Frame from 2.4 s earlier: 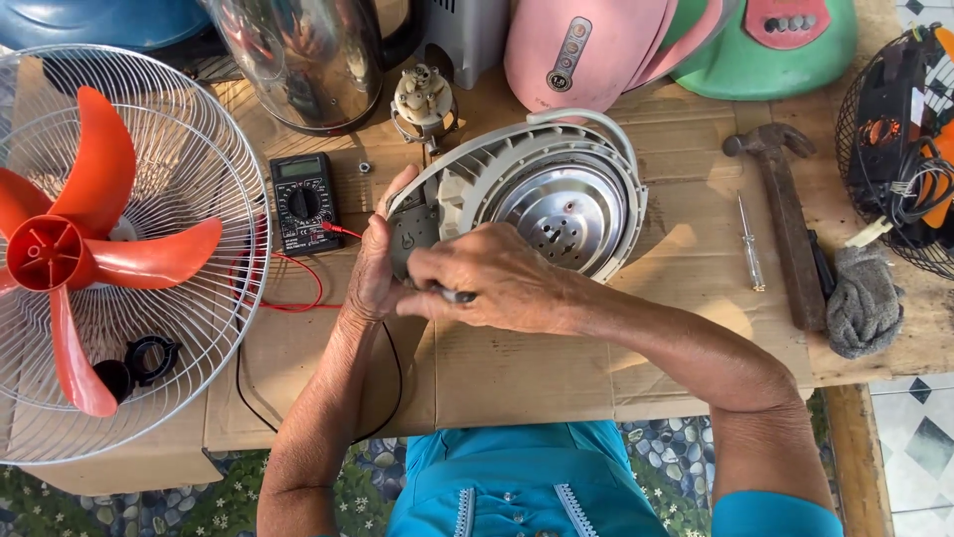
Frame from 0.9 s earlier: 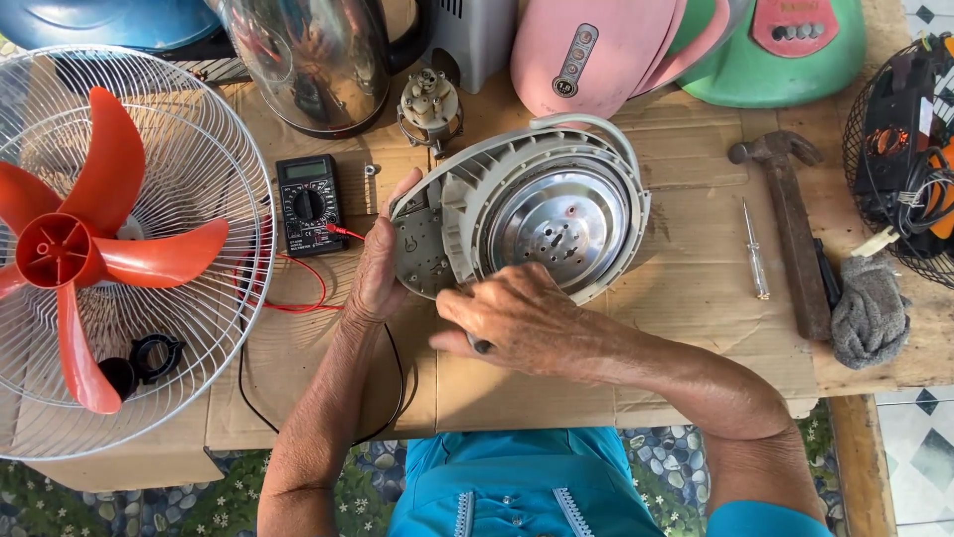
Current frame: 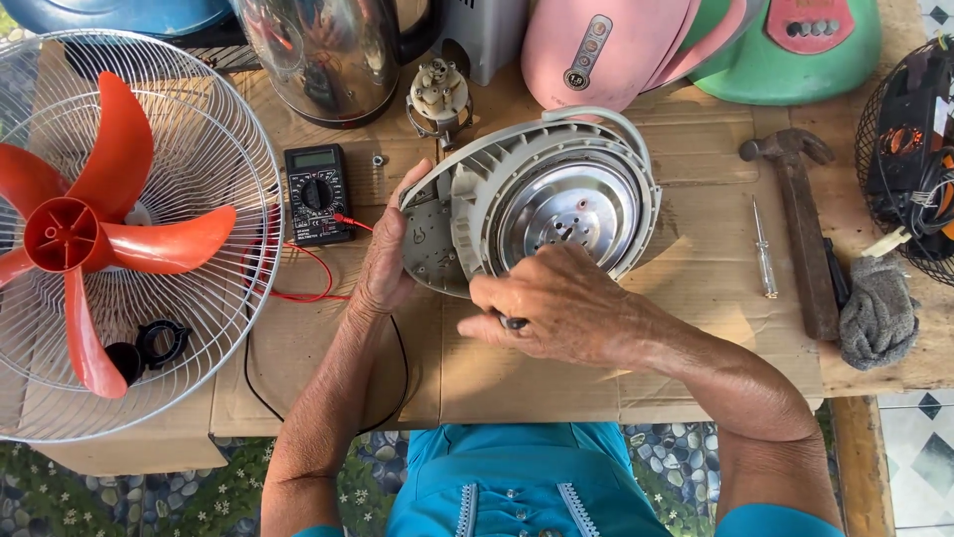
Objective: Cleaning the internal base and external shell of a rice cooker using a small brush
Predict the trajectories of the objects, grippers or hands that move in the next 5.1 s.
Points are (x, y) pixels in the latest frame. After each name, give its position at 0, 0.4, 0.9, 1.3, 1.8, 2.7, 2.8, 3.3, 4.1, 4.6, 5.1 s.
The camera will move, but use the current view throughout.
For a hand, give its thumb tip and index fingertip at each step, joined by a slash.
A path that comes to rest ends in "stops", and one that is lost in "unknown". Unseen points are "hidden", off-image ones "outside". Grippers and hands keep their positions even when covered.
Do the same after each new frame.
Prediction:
small paintbrush with black and grey handle: (508, 316) (474, 306) (474, 322) (493, 316) (461, 306) (473, 245) (483, 227) (504, 218) (494, 199) (581, 161) (587, 161)
left hand: (392, 209)/(426, 163) (391, 208)/(425, 160) (396, 208)/(429, 158) (392, 211)/(426, 162) (389, 211)/(425, 160) (394, 209)/(424, 162) (395, 210)/(426, 161) (396, 209)/(429, 160) (401, 214)/(431, 166) (400, 214)/(428, 166) (410, 221)/(436, 168)
right hand: (465, 318)/(492, 311) (436, 309)/(469, 303) (440, 311)/(464, 304) (455, 312)/(480, 309) (435, 295)/(458, 290) (451, 238)/(463, 249) (456, 230)/(465, 243) (484, 209)/(495, 221) (482, 190)/(492, 202) (542, 158)/(549, 169) (565, 143)/(569, 164)

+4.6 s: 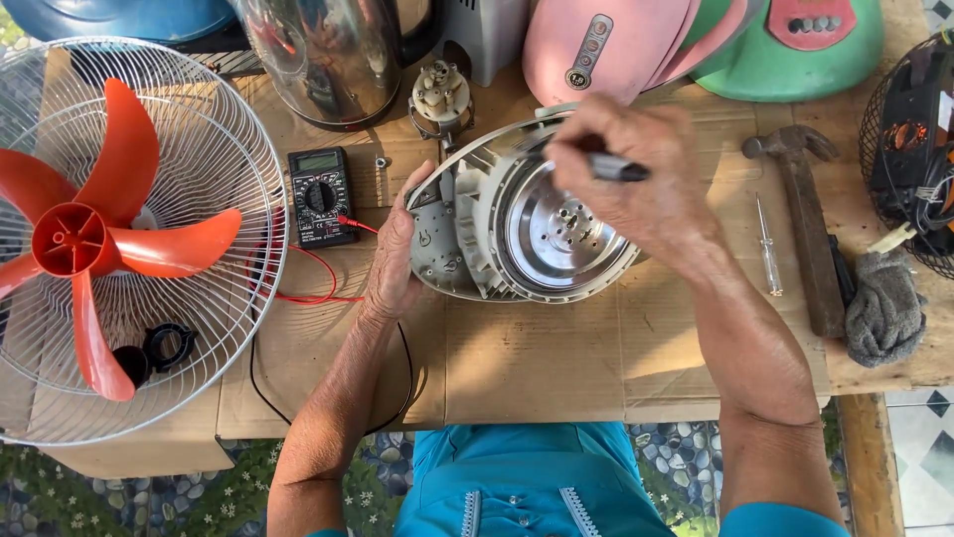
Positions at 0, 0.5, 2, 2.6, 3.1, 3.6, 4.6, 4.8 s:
small paintbrush with black and grey handle: (581, 160) (587, 159) (737, 223) (575, 332) (488, 254) (507, 255) (517, 287) (495, 298)
right hand: (543, 156)/(550, 167) (565, 142)/(570, 163) (746, 199)/(742, 213) (568, 333)/(564, 338) (475, 263)/(483, 255) (496, 264)/(494, 262) (494, 286)/(496, 287) (486, 294)/(486, 295)

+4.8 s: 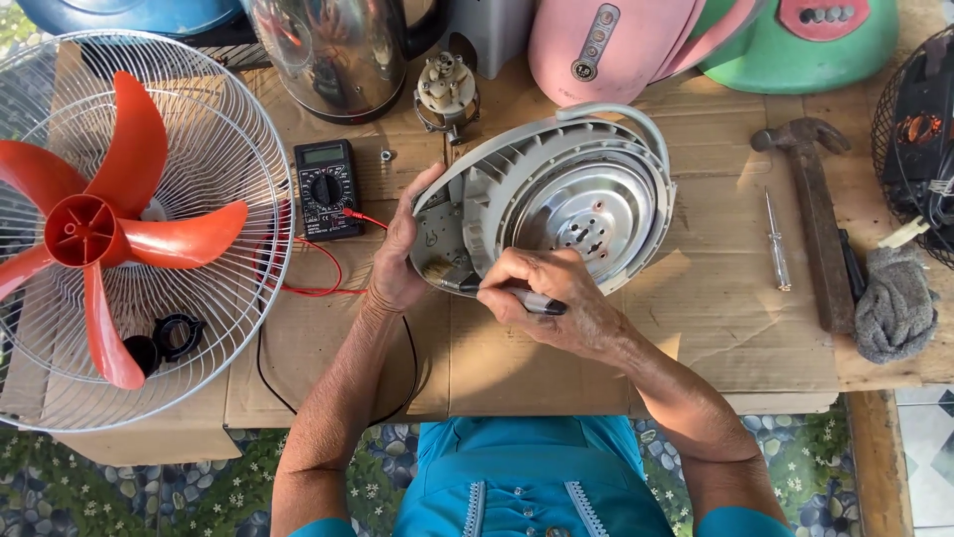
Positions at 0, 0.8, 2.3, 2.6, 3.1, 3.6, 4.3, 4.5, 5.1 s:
grey rice cooker lid with metal plate: (549, 204) (548, 207) (590, 188) (594, 187) (587, 191) (557, 190) (548, 200) stops
small paintbrush with black and grey handle: (498, 291) (499, 283) (588, 271) (537, 287) (579, 334) (643, 340) (701, 320) (615, 340) (589, 333)
left hand: (401, 215)/(434, 166) (411, 217)/(436, 167) (489, 136)/(503, 94) (513, 134)/(524, 89) (497, 148)/(512, 105) (466, 174)/(465, 125) (452, 201)/(448, 141) (448, 211)/(446, 145) (449, 213)/(444, 145)
right hand: (489, 286)/(488, 288) (487, 283)/(487, 288) (577, 281)/(575, 264) (526, 293)/(527, 288) (573, 339)/(574, 338) (633, 340)/(634, 334) (705, 325)/(711, 342) (616, 358)/(617, 355) (590, 347)/(595, 341)

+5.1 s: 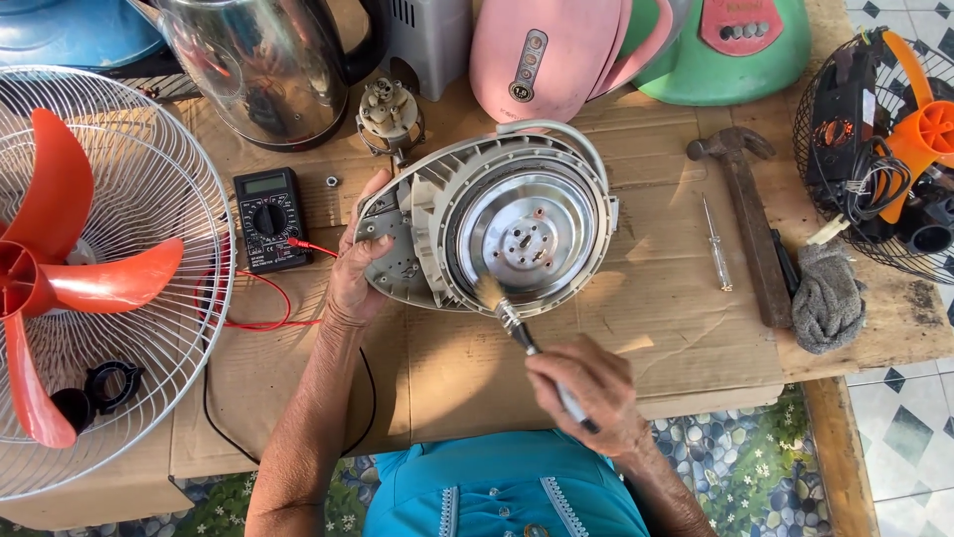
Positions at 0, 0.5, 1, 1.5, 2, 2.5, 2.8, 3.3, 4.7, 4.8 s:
small paintbrush with black and grey handle: (537, 354) (543, 370) (624, 338) (557, 331) (491, 346) (523, 349) (625, 302) (597, 298) (522, 311) (525, 340)
right hand: (539, 367)/(542, 361) (541, 385)/(543, 377) (619, 349)/(621, 341) (556, 351)/(557, 344) (493, 366)/(492, 361) (527, 370)/(525, 357) (620, 316)/(619, 308) (566, 322)/(568, 318) (522, 325)/(517, 320) (524, 342)/(512, 343)

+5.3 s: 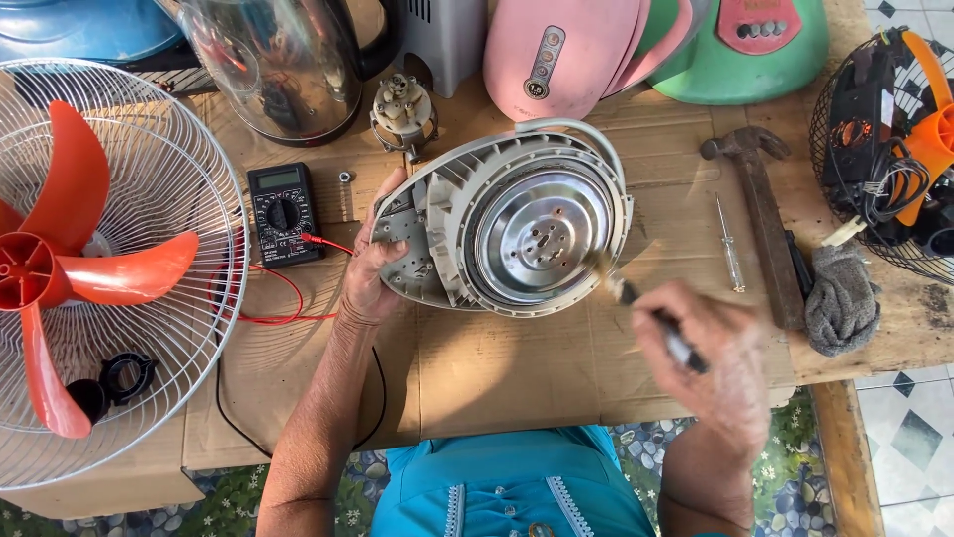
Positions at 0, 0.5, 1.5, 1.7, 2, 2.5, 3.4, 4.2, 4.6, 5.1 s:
small paintbrush with black and grey handle: (644, 309) (648, 221) (659, 117) (638, 124) (651, 134) (713, 138) (732, 251) (625, 191) (716, 254) (695, 195)
left hand: (403, 244)/(395, 172) (408, 253)/(402, 175) (407, 258)/(400, 181) (411, 257)/(403, 183) (418, 242)/(407, 167) (519, 206)/(495, 145) (480, 206)/(475, 153) stops
right hand: (645, 314)/(645, 318) (632, 216)/(635, 213) (662, 131)/(657, 113) (636, 136)/(630, 121) (644, 145)/(637, 129) (727, 149)/(702, 129) (739, 246)/(723, 249) (623, 167)/(610, 172) (723, 222)/(711, 241) (684, 177)/(686, 190)

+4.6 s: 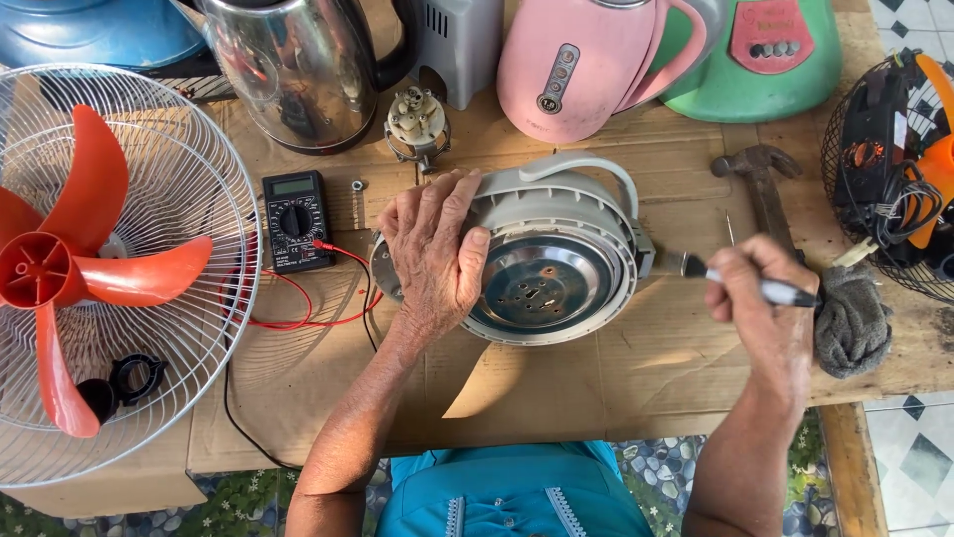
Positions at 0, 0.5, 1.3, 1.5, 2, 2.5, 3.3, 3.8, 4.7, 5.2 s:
grey rice cooker lid with metal plate: (511, 249) (516, 247) (510, 249) (510, 246) (503, 239) (498, 230) (496, 228) (508, 222) (521, 238) (567, 254)
small paintbrush with black and grey handle: (723, 276) (702, 219) (688, 259) (720, 271) (732, 286) (584, 345) (675, 317) (747, 283) (657, 249) (705, 267)
left hand: (479, 227)/(476, 174) (483, 231)/(482, 176) (480, 224)/(470, 166) (475, 216)/(467, 161) (472, 182)/(468, 146) (463, 157)/(462, 156) (463, 158)/(462, 148) (486, 335)/(484, 228) (476, 314)/(510, 254) (515, 313)/(506, 206)
right hand: (730, 245)/(718, 263) (691, 200)/(693, 213) (645, 250)/(679, 263) (681, 261)/(707, 279) (715, 271)/(710, 281) (569, 337)/(568, 344) (678, 304)/(663, 309) (731, 231)/(723, 223) (618, 211)/(605, 191) (674, 211)/(663, 220)

